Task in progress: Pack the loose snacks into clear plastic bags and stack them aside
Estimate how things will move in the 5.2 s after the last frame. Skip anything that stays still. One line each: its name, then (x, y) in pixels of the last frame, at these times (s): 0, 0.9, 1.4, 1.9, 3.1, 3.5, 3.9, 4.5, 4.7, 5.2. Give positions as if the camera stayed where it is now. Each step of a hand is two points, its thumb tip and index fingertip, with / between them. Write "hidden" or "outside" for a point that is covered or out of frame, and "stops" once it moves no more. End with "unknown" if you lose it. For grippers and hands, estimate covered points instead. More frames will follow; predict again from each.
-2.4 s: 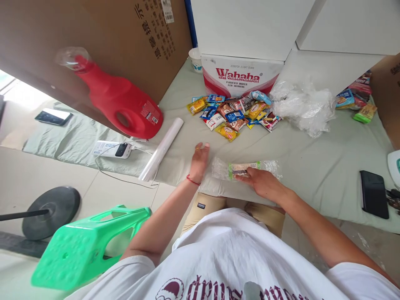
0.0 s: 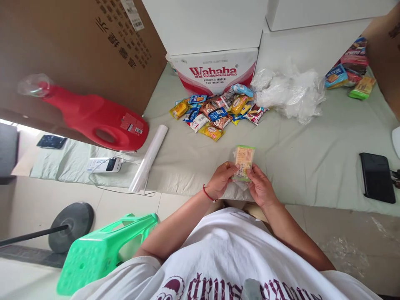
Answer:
green cracker pack in clear plastic: (244, 162) (262, 164) (293, 153) (353, 102) (368, 92) stops
clear plastic sheet: hidden hidden hidden hidden (297, 44) (247, 135) (252, 148) (250, 148) (252, 146) (238, 143)
left hand: (240, 166)/(236, 170) (254, 172)/(255, 165) (261, 158)/(260, 156) (207, 162)/(206, 160) (207, 163)/(208, 164) (208, 164)/(210, 164) (228, 158)/(225, 153) (236, 146)/(231, 147) (237, 147)/(231, 148) (229, 139)/(223, 142)
right hand: (249, 169)/(246, 162) (268, 170)/(262, 167) (295, 160)/(294, 153) (359, 102)/(367, 96) (295, 53)/(297, 56) (254, 137)/(254, 139) (257, 152)/(257, 155) (252, 160)/(253, 163) (268, 157)/(269, 156) (251, 147)/(253, 148)

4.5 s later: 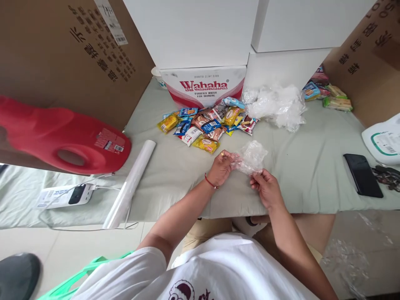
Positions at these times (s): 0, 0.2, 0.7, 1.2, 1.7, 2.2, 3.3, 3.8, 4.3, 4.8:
clear plastic sheet: (251, 157) (253, 156) (238, 154) (238, 155) (253, 156) (255, 163) (241, 179) (227, 183) (221, 181) (227, 179)
left hand: (237, 157)/(231, 159) (239, 158)/(231, 160) (228, 150)/(222, 155) (225, 150)/(220, 154) (223, 146)/(216, 151) (229, 148)/(223, 154) (212, 202)/(208, 204) (178, 178)/(172, 175) (216, 158)/(212, 162) (195, 170)/(195, 175)
right hand: (256, 170)/(255, 173) (272, 165)/(270, 165) (252, 157)/(253, 158) (244, 158)/(246, 162) (287, 179)/(289, 183) (237, 168)/(235, 162) (250, 147)/(253, 150) (216, 151)/(219, 153) (236, 168)/(235, 159) (251, 134)/(254, 130)

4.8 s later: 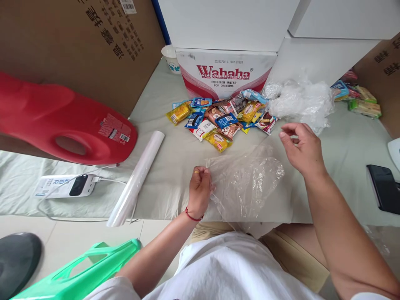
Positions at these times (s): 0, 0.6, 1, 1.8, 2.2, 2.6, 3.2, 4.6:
clear plastic sheet: (245, 183) (238, 193) (245, 189) (246, 175) (244, 175) (254, 179) (248, 190) (248, 190)
dark blue snack packet: (226, 121) (226, 121) (226, 121) (226, 121) (226, 121) (226, 121) (225, 121) (240, 179)
left hand: (209, 170)/(208, 175) (252, 159)/(242, 153) (213, 157)/(207, 160) (226, 170)/(230, 163) (220, 173)/(224, 164) (230, 175)/(232, 167) (231, 170)/(235, 158) (227, 165)/(232, 157)
right hand: (280, 137)/(280, 131) (262, 166)/(261, 160) (283, 163)/(282, 162) (229, 217)/(222, 203) (246, 233)/(235, 225) (236, 228)/(227, 208) (237, 128)/(231, 119) (202, 128)/(194, 118)

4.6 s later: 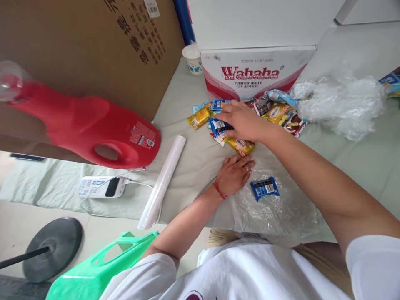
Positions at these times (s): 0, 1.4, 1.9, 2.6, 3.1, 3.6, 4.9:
clear plastic sheet: (269, 200) (269, 200) (277, 203) (273, 205) (282, 201) (266, 187) (272, 192)
dark blue snack packet: (264, 188) (277, 193) (280, 193) (280, 193) (282, 193) (271, 188) (270, 192)
dark blue snack packet: (219, 127) (278, 190) (282, 190) (282, 190) (284, 192) (272, 186) (270, 190)
left hand: (251, 173)/(255, 163) (246, 160)/(234, 149) (254, 171)/(253, 170) (235, 222)/(244, 223) (269, 197)/(275, 197) (248, 198)/(262, 182) (249, 173)/(242, 169)
right hand: (226, 134)/(217, 123) (278, 199)/(271, 175) (280, 161)/(269, 146) (316, 222)/(299, 211) (308, 231)/(298, 229) (276, 175)/(274, 178) (299, 188)/(288, 179)

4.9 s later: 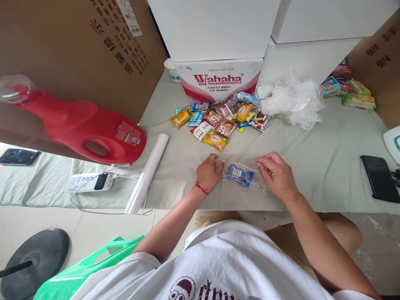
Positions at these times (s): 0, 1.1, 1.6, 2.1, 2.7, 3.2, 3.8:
clear plastic sheet: (242, 175) (244, 181) (254, 171) (343, 140) (337, 92) hidden hidden
dark blue snack packet: (240, 175) (244, 181) (255, 171) (344, 140) (337, 92) hidden hidden
dark blue snack packet: (240, 173) (244, 180) (255, 171) (344, 140) (337, 92) hidden hidden
left hand: (223, 161)/(217, 159) (246, 180)/(236, 172) (255, 201)/(262, 194) (260, 173)/(264, 173) (260, 175)/(263, 175) (260, 173)/(265, 174) (258, 153)/(257, 155)
right hand: (257, 166)/(252, 162) (258, 186)/(255, 185) (264, 179)/(254, 176) (343, 138)/(351, 141) (338, 84)/(336, 84) (309, 81)/(306, 80) (299, 92)/(296, 94)

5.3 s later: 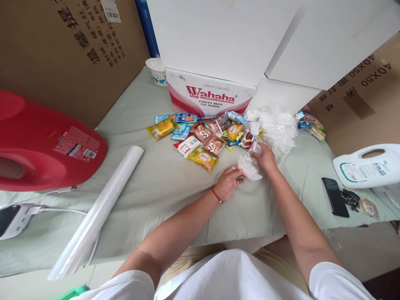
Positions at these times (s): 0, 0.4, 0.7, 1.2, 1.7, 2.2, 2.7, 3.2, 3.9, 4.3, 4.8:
clear plastic sheet: (249, 167) (250, 170) (248, 173) (266, 185) (271, 186) (261, 181) (254, 185) (265, 177) (253, 175) (249, 170) (251, 171)
heap of crumpled clear plastic: (275, 128) (270, 119) (273, 126) stops
left hand: (245, 171)/(241, 173) (244, 171)/(239, 172) (241, 171)/(237, 171) (254, 180)/(253, 176) (253, 178)/(247, 177) (254, 178)/(246, 179) (253, 178)/(247, 183) (242, 164)/(245, 171) (239, 160)/(232, 170) (242, 165)/(236, 171) (236, 160)/(231, 164)
right hand: (250, 153)/(256, 145) (271, 114)/(278, 103) (261, 138)/(260, 136) (260, 181)/(260, 179) (275, 180)/(275, 181) (275, 177)/(277, 182) (273, 180)/(273, 179) (269, 177)/(269, 181) (275, 190)/(274, 191) (258, 178)/(261, 177) (268, 178)/(268, 180)

